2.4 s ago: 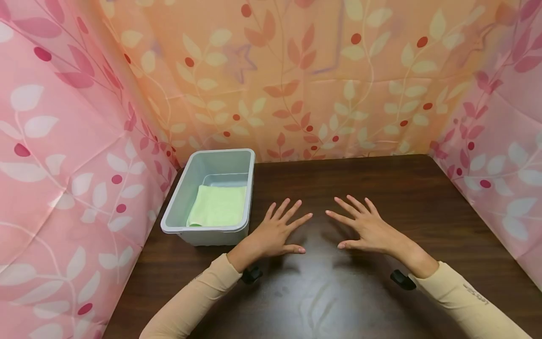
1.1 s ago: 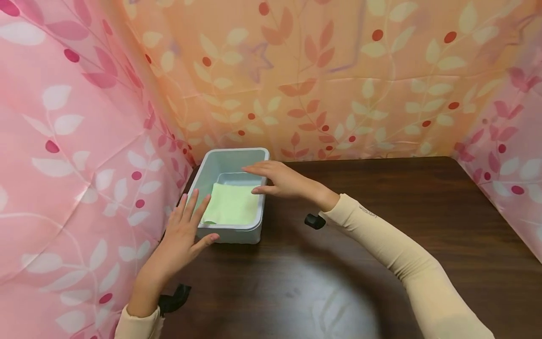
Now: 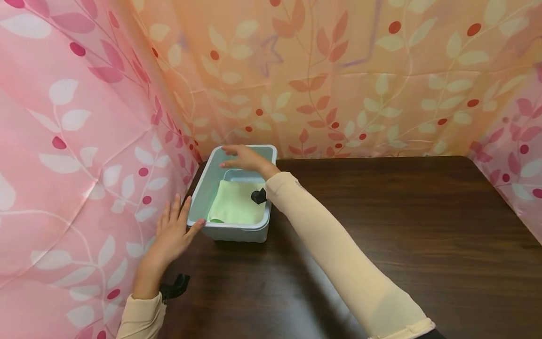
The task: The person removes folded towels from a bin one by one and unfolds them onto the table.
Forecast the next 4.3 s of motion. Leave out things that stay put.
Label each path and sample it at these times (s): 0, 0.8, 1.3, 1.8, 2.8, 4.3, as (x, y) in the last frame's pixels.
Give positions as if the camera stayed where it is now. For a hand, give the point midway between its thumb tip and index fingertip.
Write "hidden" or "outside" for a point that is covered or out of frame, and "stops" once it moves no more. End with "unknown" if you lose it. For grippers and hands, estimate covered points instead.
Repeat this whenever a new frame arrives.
light green towel: (236, 202) (236, 202) (236, 202) (230, 202) (229, 200) (228, 192)
right hand: (218, 157) (218, 167) (219, 179) (219, 179) (218, 182) (204, 170)

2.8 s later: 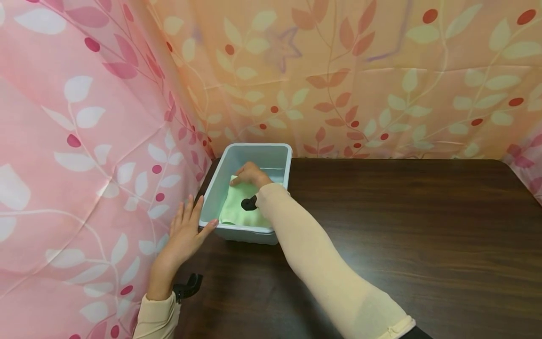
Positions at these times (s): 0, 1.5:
right hand: (230, 181) (217, 170)

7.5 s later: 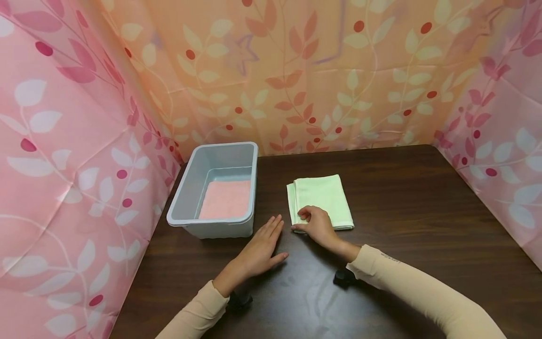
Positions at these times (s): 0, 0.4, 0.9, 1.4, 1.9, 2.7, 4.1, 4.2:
light green towel: (320, 201) (320, 201) (320, 201) (320, 201) (319, 201) (319, 202) (336, 202) (340, 203)
right hand: (294, 222) (294, 222) (297, 218) (302, 211) (309, 206) (324, 200) (390, 206) (395, 207)

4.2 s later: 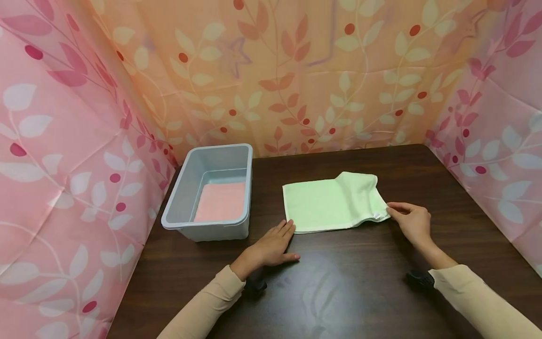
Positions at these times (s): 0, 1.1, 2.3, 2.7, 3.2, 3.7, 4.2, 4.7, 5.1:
right hand: (388, 206) (400, 214) (289, 224) (285, 230) (291, 222) (295, 205) (297, 187) (301, 169) (303, 166)

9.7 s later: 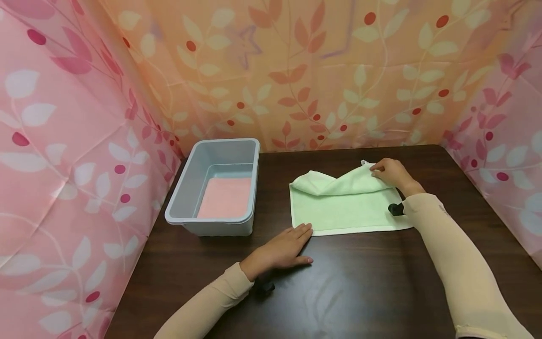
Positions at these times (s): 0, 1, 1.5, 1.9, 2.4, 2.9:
light green towel: (349, 201) (344, 212) (343, 215) (344, 215) (342, 213) hidden
left hand: (312, 247) (303, 270) (300, 279) (304, 270) (306, 264) unknown
right hand: (372, 170) (370, 171) (368, 170) (361, 164) (309, 167) unknown

